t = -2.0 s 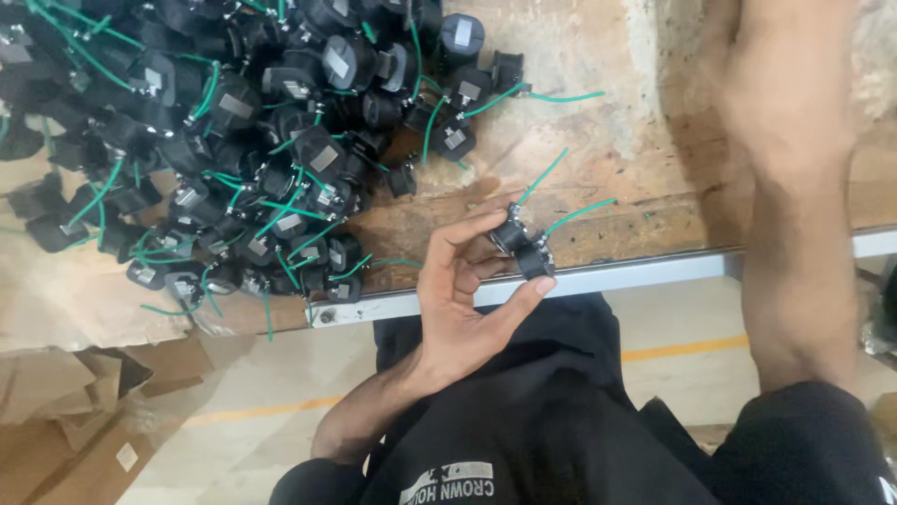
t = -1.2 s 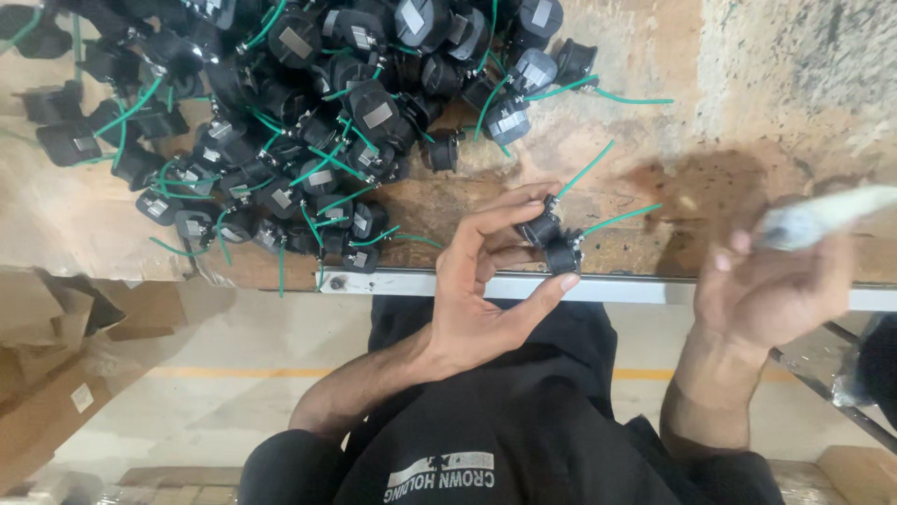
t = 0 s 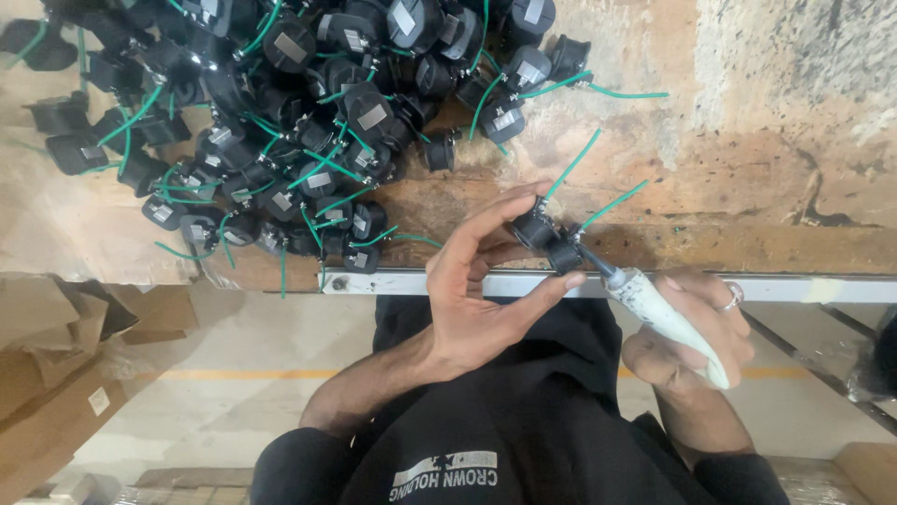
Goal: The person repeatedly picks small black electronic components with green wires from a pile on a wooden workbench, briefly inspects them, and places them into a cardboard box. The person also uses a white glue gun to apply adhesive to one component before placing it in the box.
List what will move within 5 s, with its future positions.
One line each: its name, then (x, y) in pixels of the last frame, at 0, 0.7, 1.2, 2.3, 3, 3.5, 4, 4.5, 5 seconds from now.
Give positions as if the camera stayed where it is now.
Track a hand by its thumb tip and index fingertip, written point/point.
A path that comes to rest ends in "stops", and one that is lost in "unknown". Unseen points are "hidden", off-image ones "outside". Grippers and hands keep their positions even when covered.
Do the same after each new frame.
pair of black components with green wires: (548, 241) (532, 205) (540, 186) (520, 215) outside hidden hidden hidden hidden
white glue tube: (662, 314) (648, 268) (741, 256) outside stops
black component with green wire: (568, 59) (568, 59) (568, 59) (568, 59) (568, 59) (568, 59) (568, 59) (568, 59) (632, 100)
left hand: (570, 270)/(525, 190) (559, 227)/(509, 132) (567, 199)/(509, 57) (542, 247)/(531, 121) (572, 269)/(585, 210) (498, 197)/(503, 183) (503, 179)/(401, 29) (508, 165)/outside (493, 193)/(495, 111)
right hand: (681, 311)/(669, 269) (671, 258)/(658, 231) (788, 256)/(730, 220) outside outside outside (482, 67)/outside (660, 100)/(702, 5) (653, 131)/(629, 82)

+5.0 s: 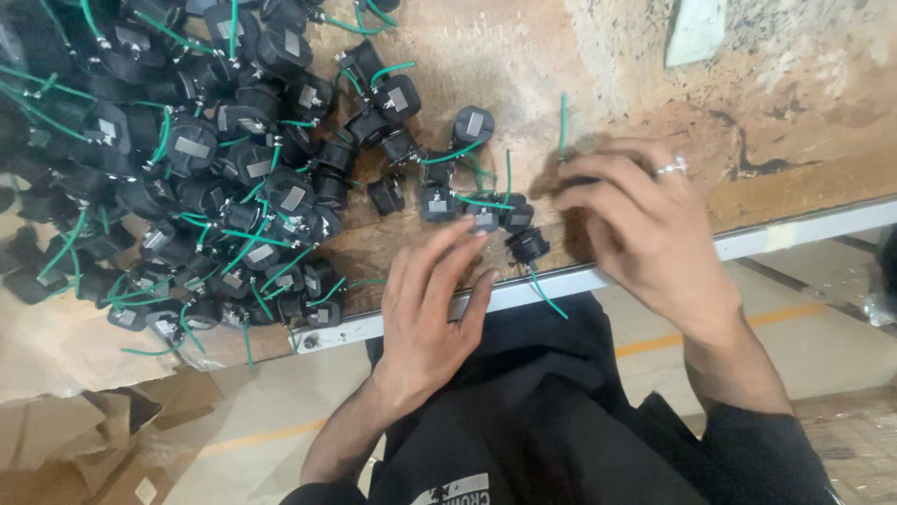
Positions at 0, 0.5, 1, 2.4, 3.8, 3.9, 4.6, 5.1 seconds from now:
bunch of black components with green wires: hidden hidden hidden (590, 221) (659, 291) (659, 287) (602, 282) (612, 277)
black component with green wire: (577, 174) (594, 188) (604, 207) hidden hidden hidden hidden hidden
black component with green wire: (516, 213) (516, 213) (516, 213) (551, 212) hidden hidden hidden hidden
black component with green wire: (481, 215) (481, 215) (481, 215) (481, 215) (481, 225) (484, 225) (543, 268) (591, 275)
left hand: (489, 274)/(479, 232) (524, 303)/(547, 279) (534, 285)/(532, 272) (481, 283)/(497, 289) (478, 268)/(509, 211) (479, 267)/(505, 214) (563, 318)/(522, 241) (451, 243)/(457, 190)
right hand: (589, 210)/(562, 193) (592, 205)/(598, 168) (603, 227)/(618, 176) (553, 239)/(567, 191) (687, 370)/(652, 310) (718, 353)/(673, 316) (548, 272)/(562, 236) (594, 304)/(586, 261)

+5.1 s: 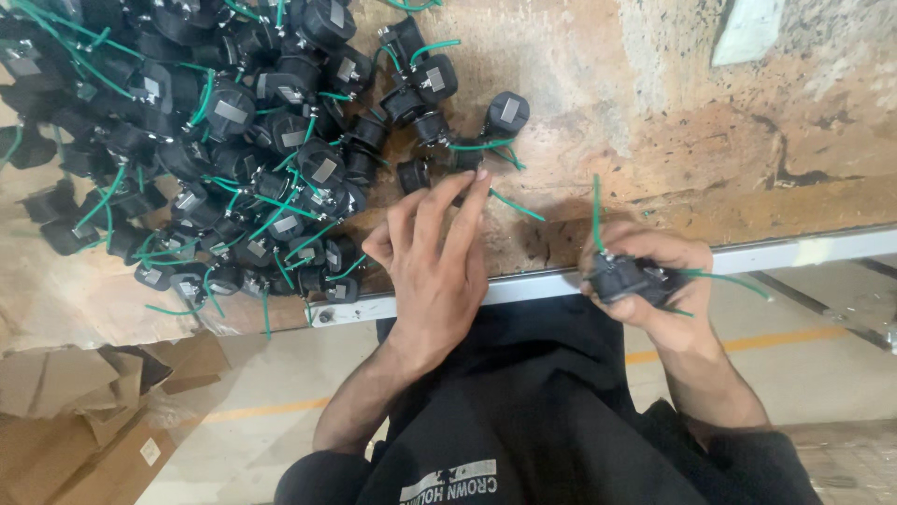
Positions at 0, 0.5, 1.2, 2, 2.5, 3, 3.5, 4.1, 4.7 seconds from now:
bunch of black components with green wires: (635, 279) (646, 274) (592, 270) (595, 282) (582, 277) (587, 263) (593, 267) (576, 269) (592, 251)
black component with green wire: (470, 204) (474, 218) (557, 268) hidden hidden hidden hidden hidden hidden
black component with green wire: (413, 175) (413, 175) (413, 175) (488, 244) (526, 280) (569, 252) (580, 260) (555, 267) hidden
black component with green wire: (432, 128) (432, 128) (432, 128) (432, 128) (432, 128) (436, 154) (439, 178) (500, 236) (580, 224)
black component with green wire: (467, 154) (467, 154) (467, 154) (467, 154) (467, 154) (467, 154) (467, 154) (467, 154) (477, 186)
left hand: (473, 232)/(484, 178) (455, 254)/(474, 193) (503, 256)/(498, 219) (490, 262)/(485, 224) (563, 300)/(538, 237) (447, 213)/(481, 152) (451, 193)/(435, 153) (521, 258)/(494, 191) (480, 207)/(468, 148)
right hand: (614, 305)/(609, 260) (605, 307)/(646, 266) (564, 286)/(571, 247) (640, 282)/(607, 273) (625, 237)/(567, 247) (640, 200)/(582, 215) (652, 226)/(596, 234) (615, 243)/(572, 228) (648, 195)/(592, 183)

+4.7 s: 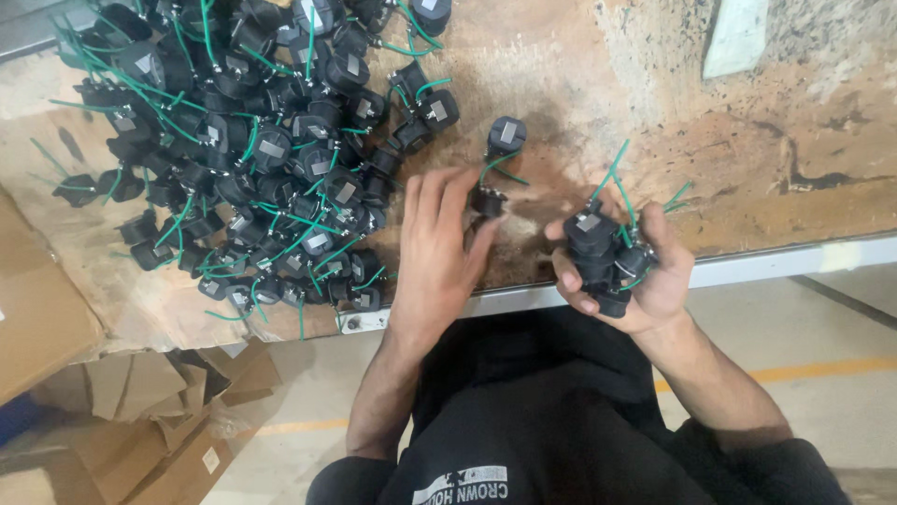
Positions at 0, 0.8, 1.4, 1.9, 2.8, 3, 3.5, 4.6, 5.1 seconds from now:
bunch of black components with green wires: (605, 261) (589, 250) (594, 250) (593, 240) (581, 232) (582, 233) (588, 213) (588, 195) (586, 197)
black component with green wire: (589, 234) (581, 218) (591, 218) (587, 203) (578, 191) (578, 191) hidden hidden hidden
black component with green wire: (488, 202) (550, 234) (556, 238) (557, 222) (545, 208) (548, 208) hidden hidden hidden
black component with green wire: (506, 136) (506, 136) (488, 176) (500, 222) (545, 270) (539, 267) (457, 234) hidden hidden
left hand: (493, 222)/(477, 167) (535, 243)/(538, 205) (508, 199)/(477, 169) (525, 237)/(492, 189) (565, 286)/(553, 232) (567, 279)/(536, 217) (471, 255)/(458, 193) outside unknown
right hand: (659, 203)/(601, 195) (653, 199)/(601, 195) (658, 203)/(600, 179) (658, 190)/(606, 165) (653, 193)/(589, 168) (656, 188)/(592, 164) (663, 172)/(604, 149) (661, 150)/(588, 127) (663, 150)/(593, 132)

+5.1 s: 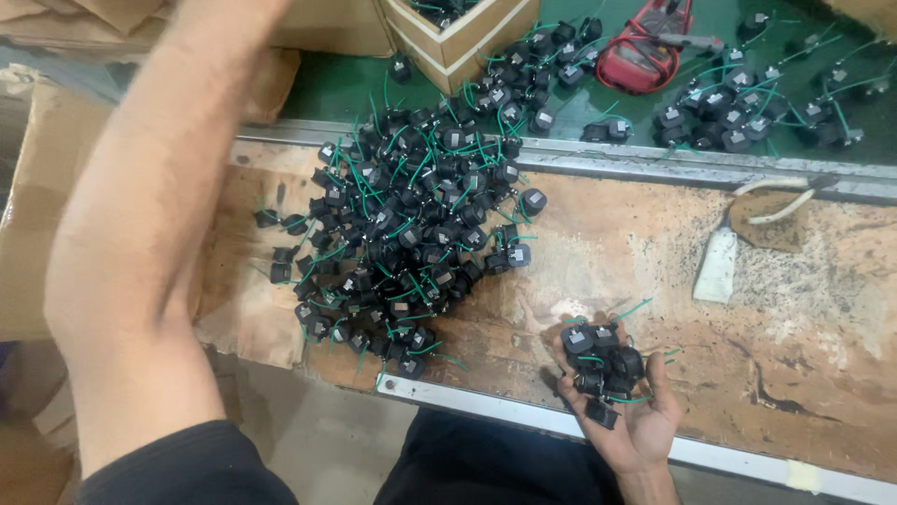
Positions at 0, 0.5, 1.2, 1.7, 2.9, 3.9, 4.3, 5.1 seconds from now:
black component with green wire: hidden hidden hidden hidden (594, 134) (594, 134) (571, 159) hidden

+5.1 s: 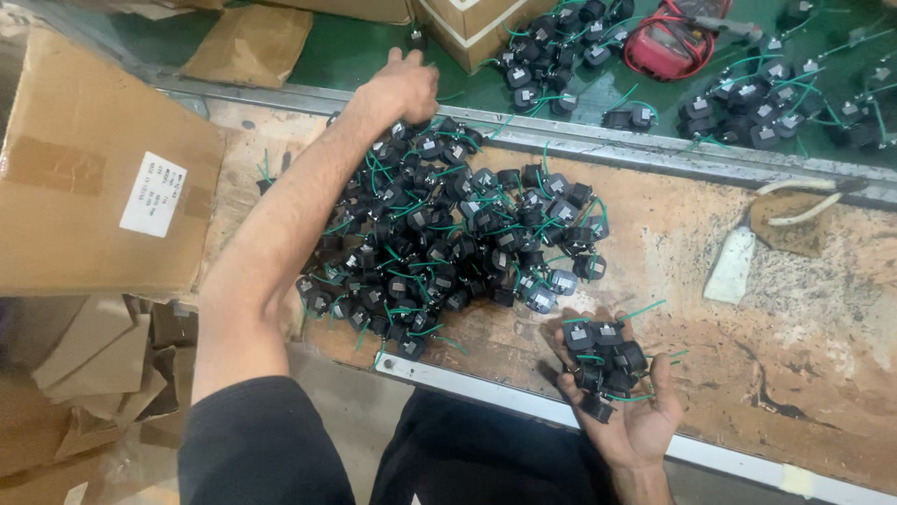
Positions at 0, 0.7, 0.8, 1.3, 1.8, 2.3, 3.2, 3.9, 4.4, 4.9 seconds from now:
bunch of black components with green wires: (603, 363) (598, 363) (599, 362) (590, 375) (593, 383) (609, 389) (615, 392) hidden hidden hidden
black component with green wire: (416, 39) (416, 39) (419, 40) (408, 55) (504, 380) (541, 368) hidden hidden hidden hidden
left hand: (436, 104)/(430, 92) (411, 119)/(412, 90) (417, 70)/(402, 29) (436, 54)/(432, 32) (541, 397)/(544, 375) (544, 401)/(549, 342) (564, 425)/(564, 378) (572, 466)/(575, 453) outside outside
right hand: (670, 354)/(624, 313) (666, 352)/(620, 316) (665, 351)/(613, 312) (661, 372)/(616, 335) (669, 386)/(619, 341) (690, 391)/(630, 354) (713, 402)/(651, 348) outside (740, 353)/(749, 317) (614, 289)/(596, 235)

